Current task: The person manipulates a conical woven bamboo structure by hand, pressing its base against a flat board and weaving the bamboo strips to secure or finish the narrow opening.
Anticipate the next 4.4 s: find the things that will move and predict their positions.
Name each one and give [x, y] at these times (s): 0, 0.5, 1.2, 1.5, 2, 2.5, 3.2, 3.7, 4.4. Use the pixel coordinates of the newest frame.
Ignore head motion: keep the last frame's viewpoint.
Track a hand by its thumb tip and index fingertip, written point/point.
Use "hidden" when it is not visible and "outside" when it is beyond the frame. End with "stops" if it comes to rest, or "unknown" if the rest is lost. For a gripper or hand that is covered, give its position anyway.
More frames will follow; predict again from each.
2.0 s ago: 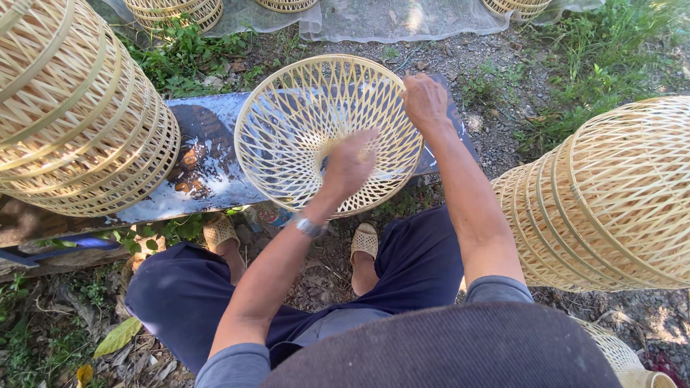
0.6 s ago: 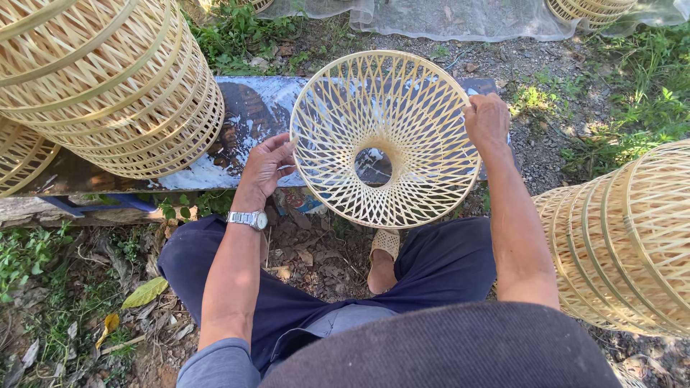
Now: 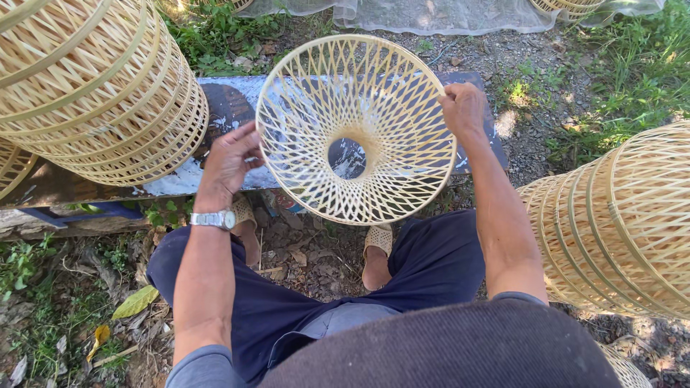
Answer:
conical woven bamboo shade with rim hoop: [356, 130] [326, 106] [340, 111] [350, 116] [355, 123] [356, 123] [359, 117] [364, 118] [362, 123]
left hand: [259, 134]/[263, 125] [241, 81]/[244, 73] [239, 110]/[238, 104] [279, 170]/[261, 145] [302, 175]/[282, 151] [304, 173]/[288, 153] [294, 180]/[283, 159] [305, 195]/[290, 175] [306, 191]/[301, 182]
right hand: [439, 99]/[444, 94] [410, 105]/[410, 102] [410, 140]/[410, 138] [405, 158]/[406, 156] [388, 180]/[393, 177] [388, 182]/[391, 181] [382, 186]/[388, 184] stops

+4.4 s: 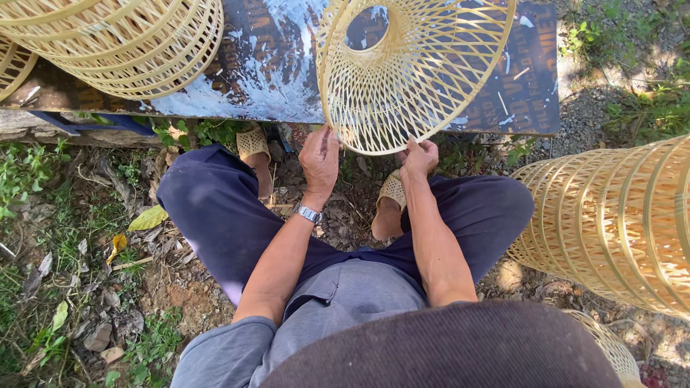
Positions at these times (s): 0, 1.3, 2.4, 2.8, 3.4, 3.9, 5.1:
conical woven bamboo shade with rim hoop: [412, 58] [396, 59] [396, 62] [403, 64] [403, 67] [404, 65] [398, 70]
left hand: [335, 134]/[331, 122] [323, 138]/[317, 137] [313, 140]/[310, 141] [317, 143]/[313, 146] [319, 142]/[314, 148] [319, 141]/[315, 146] [315, 139]/[309, 133]
right hand: [412, 137]/[418, 138] [408, 135]/[416, 138] [405, 146]/[408, 149] [349, 132]/[354, 130] [293, 87]/[305, 89] [299, 82]/[307, 81] [345, 124]/[353, 113]

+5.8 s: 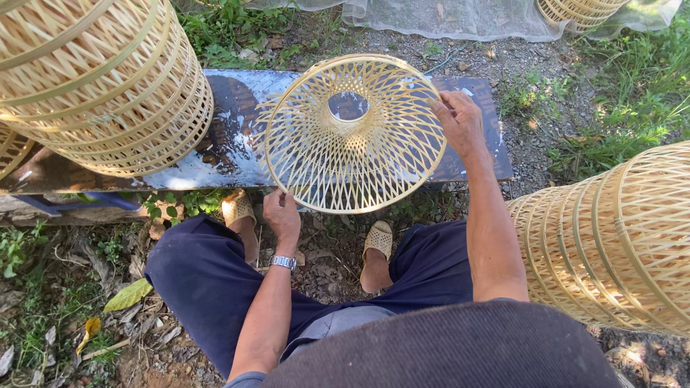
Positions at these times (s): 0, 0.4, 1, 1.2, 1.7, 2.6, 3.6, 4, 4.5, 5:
conical woven bamboo shade with rim hoop: [354, 133] [356, 134] [360, 132] [356, 134] [359, 134] [378, 101] [344, 99] [350, 105] [349, 105] [354, 101]
left hand: [291, 192]/[287, 190] [286, 178]/[281, 179] [352, 118]/[352, 105] [412, 107]/[403, 96] [407, 99]/[400, 100] [376, 83]/[377, 72] [297, 154]/[301, 156] [297, 151]/[302, 152] [295, 147]/[296, 149] [294, 148]/[287, 138]
right hand: [432, 102]/[435, 95] [440, 116]/[438, 111] [414, 139]/[424, 135] [404, 144]/[420, 135] [434, 136]/[427, 133] [441, 100]/[437, 98] [350, 90]/[358, 89] [359, 91]/[366, 87] [358, 92]/[363, 82] [338, 144]/[338, 126]

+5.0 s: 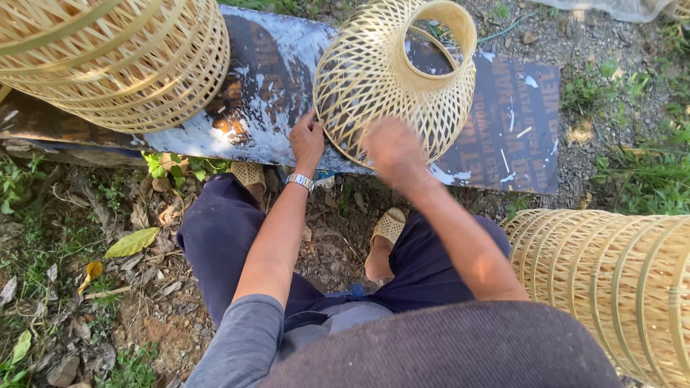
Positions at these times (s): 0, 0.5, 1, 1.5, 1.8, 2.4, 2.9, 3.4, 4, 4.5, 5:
conical woven bamboo shade with rim hoop: [395, 82] [394, 89] [392, 90] [397, 85] [397, 86] [386, 88] [369, 102] [389, 106] [387, 104] [388, 101] [388, 98]
left hand: [319, 127]/[313, 113] [320, 122]/[316, 114] [316, 121]/[313, 110] [322, 125]/[315, 112] [324, 124]/[315, 108] [339, 158]/[329, 141] [372, 197]/[368, 190] [356, 188]/[355, 184] [352, 180]/[355, 179] [327, 161]/[325, 157] [313, 153]/[309, 145]
right hand: [371, 139]/[375, 119] [339, 178]/[341, 156] [338, 180]/[339, 157] [386, 184]/[392, 175] [441, 140]/[460, 126] [380, 57]/[395, 42] [410, 86]/[392, 59] [408, 148]/[409, 147] [375, 194]/[377, 179] stops

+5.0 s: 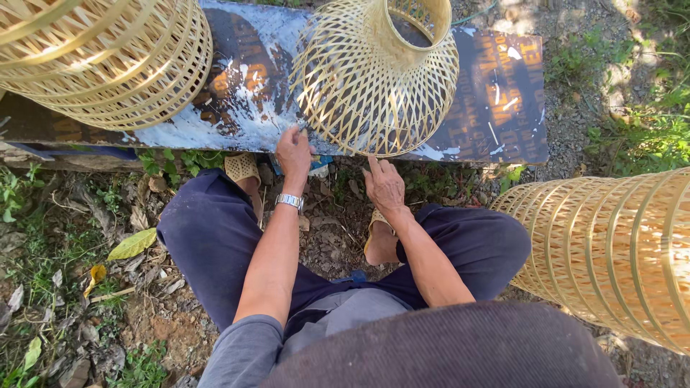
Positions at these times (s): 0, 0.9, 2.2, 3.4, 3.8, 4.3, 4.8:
conical woven bamboo shade with rim hoop: [375, 73] [374, 75] [368, 69] [385, 45] [405, 38] [404, 63] [422, 77]
left hand: [304, 133]/[300, 126] [321, 142]/[319, 135] [326, 141]/[328, 135] [324, 100]/[319, 81] [333, 50]/[316, 15] [355, 77]/[355, 49] [382, 87]/[395, 66]
right hand: [368, 174]/[372, 156] [383, 48]/[392, 35] [378, 32]/[393, 29] outside/[464, 13] [493, 53]/[483, 49] [446, 125]/[441, 112] [447, 142]/[437, 133]

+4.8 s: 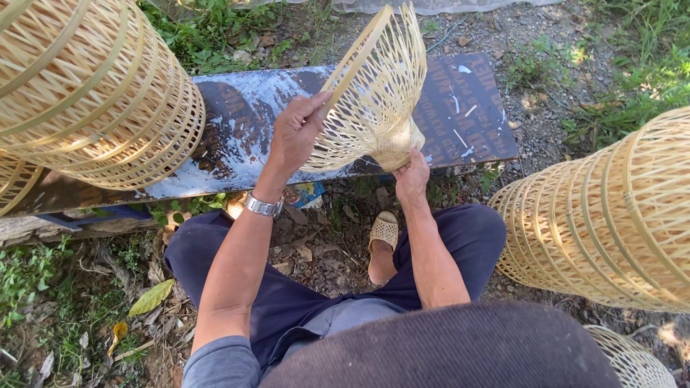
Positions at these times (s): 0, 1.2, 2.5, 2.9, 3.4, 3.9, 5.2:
conical woven bamboo shade with rim hoop: [370, 97] [380, 96] [391, 97] stops
left hand: [325, 111]/[331, 91] [352, 115]/[357, 101] [351, 112]/[356, 102] [351, 112]/[356, 103] [350, 111]/[356, 104] [349, 111]/[354, 107] [351, 118]/[354, 109]
right hand: [416, 149]/[406, 144] [371, 149]/[377, 140] [362, 139]/[365, 132] [362, 138]/[363, 131] [361, 138]/[361, 131] [362, 136]/[361, 129] [358, 130]/[361, 127]

